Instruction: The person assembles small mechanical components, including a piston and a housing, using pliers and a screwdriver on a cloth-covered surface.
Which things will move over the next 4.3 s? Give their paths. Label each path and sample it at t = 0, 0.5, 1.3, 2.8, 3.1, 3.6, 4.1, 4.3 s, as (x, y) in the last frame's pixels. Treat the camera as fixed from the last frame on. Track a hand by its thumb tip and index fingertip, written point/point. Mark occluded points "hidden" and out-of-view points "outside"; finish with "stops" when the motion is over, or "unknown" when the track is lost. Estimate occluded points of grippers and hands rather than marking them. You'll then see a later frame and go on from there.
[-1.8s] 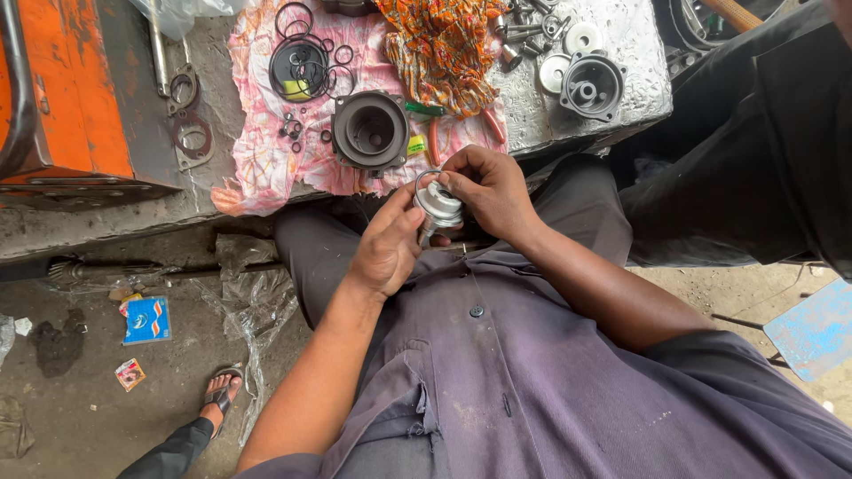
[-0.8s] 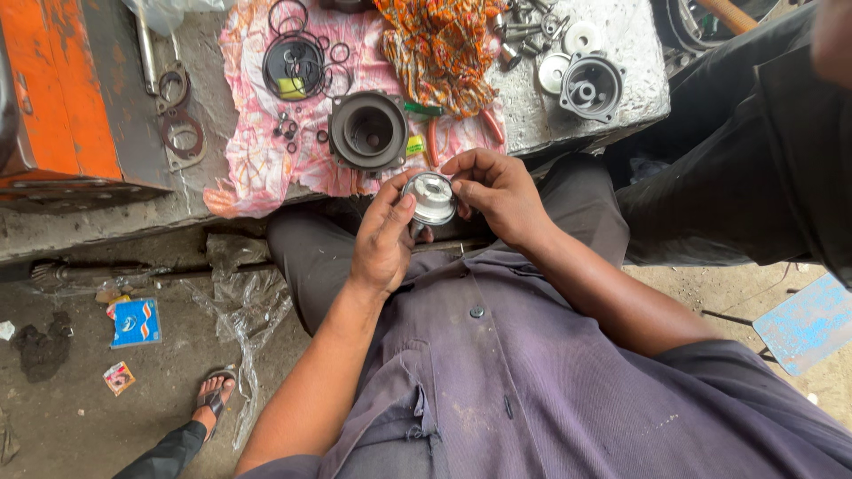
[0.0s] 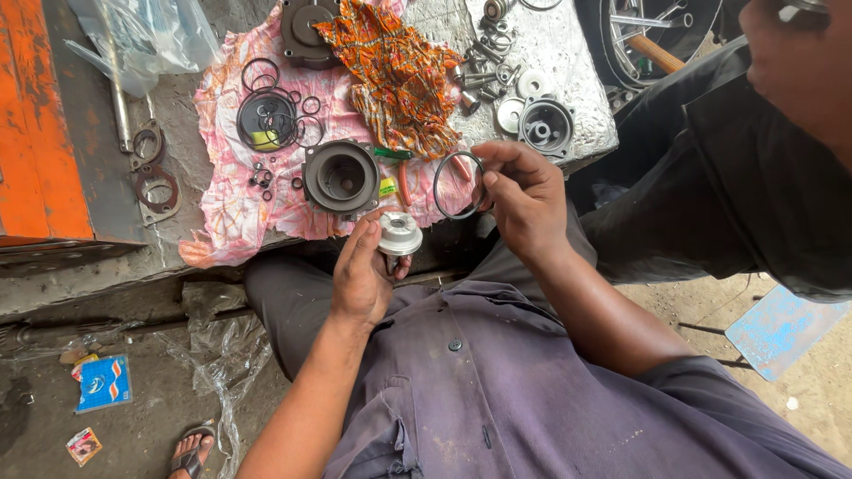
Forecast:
silver metal piston with stem: (397, 236) (410, 231) (410, 237) (397, 236) (409, 258) (408, 255) (414, 261) (420, 266)
black rubber O-ring: (458, 185) (416, 223) (408, 231) (396, 236) hidden hidden hidden hidden
left hand: (371, 224)/(396, 211) (378, 227)/(402, 208) (394, 238)/(404, 211) (367, 236)/(393, 200) (382, 242)/(412, 217) (382, 236)/(401, 223) (389, 238)/(411, 230) (396, 241)/(416, 233)
right hand: (486, 180)/(478, 151) (444, 207)/(433, 197) (432, 221)/(427, 212) (426, 242)/(417, 207) (432, 232)/(420, 209) (431, 247)/(415, 216) (433, 240)/(421, 227) (436, 239)/(426, 229)

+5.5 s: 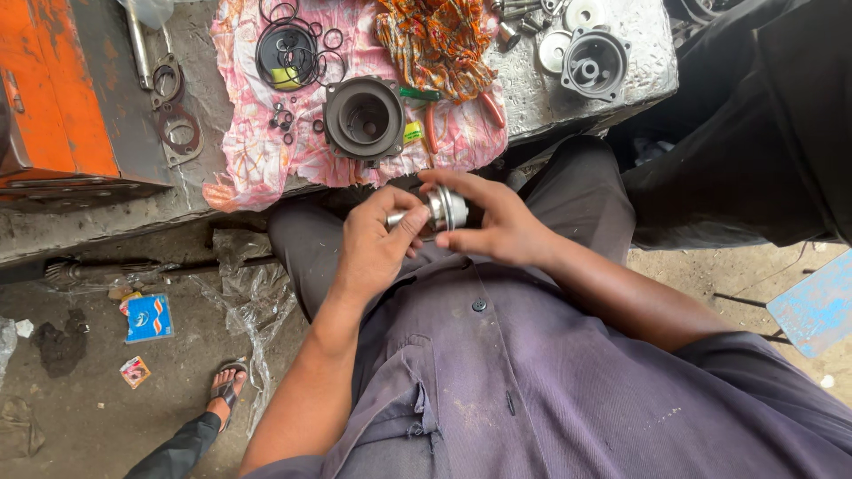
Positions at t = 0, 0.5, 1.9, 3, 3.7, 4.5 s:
silver metal piston with stem: (441, 210) (425, 215) (403, 213) (410, 214) (420, 202) (426, 201)
black rubber O-ring: (445, 209) (425, 215) (401, 217) (409, 216) (418, 202) (425, 199)
small yellow-green grease sachet: (413, 132) (413, 132) (459, 170) (457, 209) (453, 186) (452, 183)
left hand: (423, 211)/(422, 211) (405, 218)/(405, 213) (385, 216)/(411, 185) (390, 223)/(416, 184) (402, 211)/(418, 182) (412, 206)/(426, 182)
right hand: (440, 241)/(423, 176) (432, 197)/(414, 184) (476, 176)/(448, 151) (476, 220)/(460, 203) (456, 191)/(452, 184) (456, 188)/(457, 181)

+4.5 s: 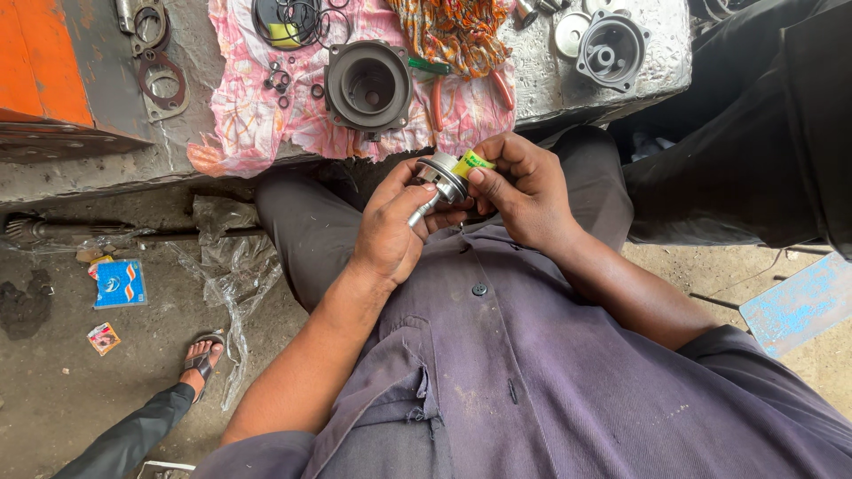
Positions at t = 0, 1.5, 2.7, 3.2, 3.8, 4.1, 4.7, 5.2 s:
silver metal piston with stem: (441, 181) (442, 171) (439, 161) (439, 160) (435, 155) (432, 152) (427, 147) (392, 165)
black rubber O-ring: (441, 180) (442, 169) (440, 160) (440, 158) (436, 153) (433, 150) (427, 145) hidden
small yellow-green grease sachet: (471, 165) (473, 160) (472, 155) (473, 154) (472, 155) (472, 156) (470, 155) (474, 86)
left hand: (427, 185)/(442, 162) (427, 174)/(447, 159) (419, 167)/(452, 161) (418, 165)/(461, 166) (414, 160)/(458, 164) (409, 157)/(454, 162) (402, 156)/(449, 158) (366, 169)/(426, 159)
right hand: (473, 170)/(475, 164) (467, 163)/(478, 159) (468, 155)/(478, 155) (466, 152)/(477, 156) (466, 154)/(478, 157) (465, 156)/(478, 159) (466, 158)/(475, 159) (479, 95)/(479, 92)

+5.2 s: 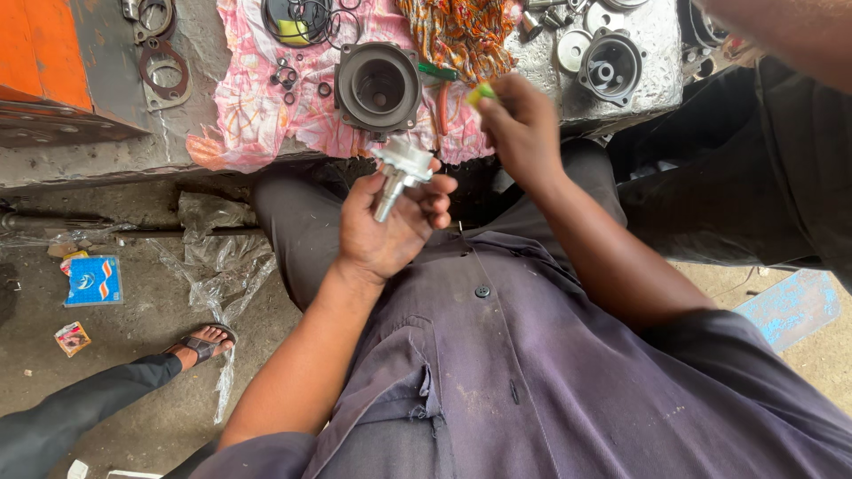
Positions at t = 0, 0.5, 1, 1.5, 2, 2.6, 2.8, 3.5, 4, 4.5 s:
silver metal piston with stem: (401, 166) (378, 179) (387, 172) (393, 176) (395, 175) (398, 171) (402, 160) (416, 159) (420, 151) (413, 133)
black rubber O-ring: hidden hidden hidden hidden hidden hidden hidden hidden (420, 155) (413, 139)
small yellow-green grease sachet: (481, 94) (447, 94) (475, 103) (474, 118) (478, 99) (463, 97) stops
left hand: (375, 169)/(434, 163) (351, 185)/(412, 164) (360, 179)/(416, 166) (367, 180)/(422, 170) (369, 181)/(422, 169) (376, 176)/(419, 169) (384, 175)/(410, 165) (405, 178)/(419, 150) (412, 173)/(421, 138) (418, 155)/(399, 123)
right hand: (485, 103)/(486, 101) (456, 94)/(451, 91) (477, 110)/(475, 97) (474, 109)/(471, 106) (475, 107)/(469, 78) (464, 99)/(464, 58) (476, 131)/(471, 107) (471, 157)/(456, 143) (468, 180)/(436, 130) (442, 199)/(438, 119)

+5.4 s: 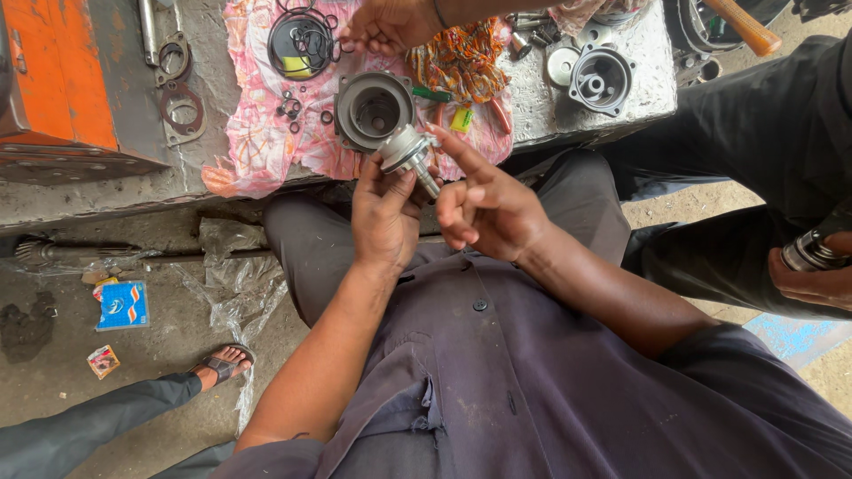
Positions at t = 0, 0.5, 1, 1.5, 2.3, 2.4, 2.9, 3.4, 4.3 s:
silver metal piston with stem: (406, 152) (412, 163) (438, 207) (434, 202) (421, 189) (424, 193) (436, 199) (442, 194) (432, 200)
black rubber O-ring: (407, 156) (413, 161) (438, 207) (434, 202) (420, 190) (422, 194) (433, 199) (443, 194) (433, 200)
left hand: (410, 171)/(400, 142) (418, 173)/(400, 148) (420, 205)/(433, 182) (414, 195)/(418, 183) (401, 184)/(409, 181) (405, 187)/(411, 183) (416, 196)/(418, 182) (428, 207)/(418, 194) (415, 215)/(407, 203)
right hand: (475, 194)/(435, 131) (447, 221)/(421, 148) (463, 214)/(434, 177) (454, 218)/(432, 173) (442, 246)/(420, 201) (439, 240)/(420, 192) (453, 200)/(434, 167) (460, 219)/(432, 159) (480, 194)/(441, 169)

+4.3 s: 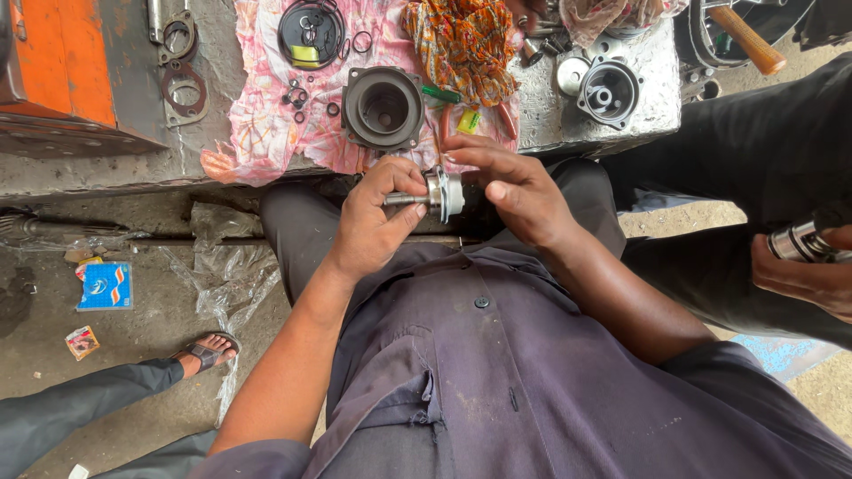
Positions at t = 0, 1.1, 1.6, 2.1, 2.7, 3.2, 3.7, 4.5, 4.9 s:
silver metal piston with stem: (441, 196) (438, 192) (435, 196) (447, 196) (449, 205) (452, 196) (437, 176) (430, 167) (443, 198)
black rubber O-ring: (442, 196) (437, 192) (433, 197) (447, 196) (444, 205) (447, 195) (434, 177) (436, 191) (436, 197)
left hand: (422, 209)/(416, 197) (416, 205)/(408, 199) (418, 196)/(409, 185) (426, 206)/(421, 193) (425, 202)/(434, 187) (425, 201)/(432, 183) (415, 190)/(419, 170) (409, 182)/(406, 159) (415, 201)/(425, 186)
right hand: (492, 192)/(453, 165) (460, 214)/(441, 154) (461, 241)/(424, 176) (465, 203)/(434, 169) (470, 224)/(441, 174) (480, 230)/(443, 163) (442, 251)/(432, 178) (491, 169)/(452, 210) (479, 180)/(436, 162)

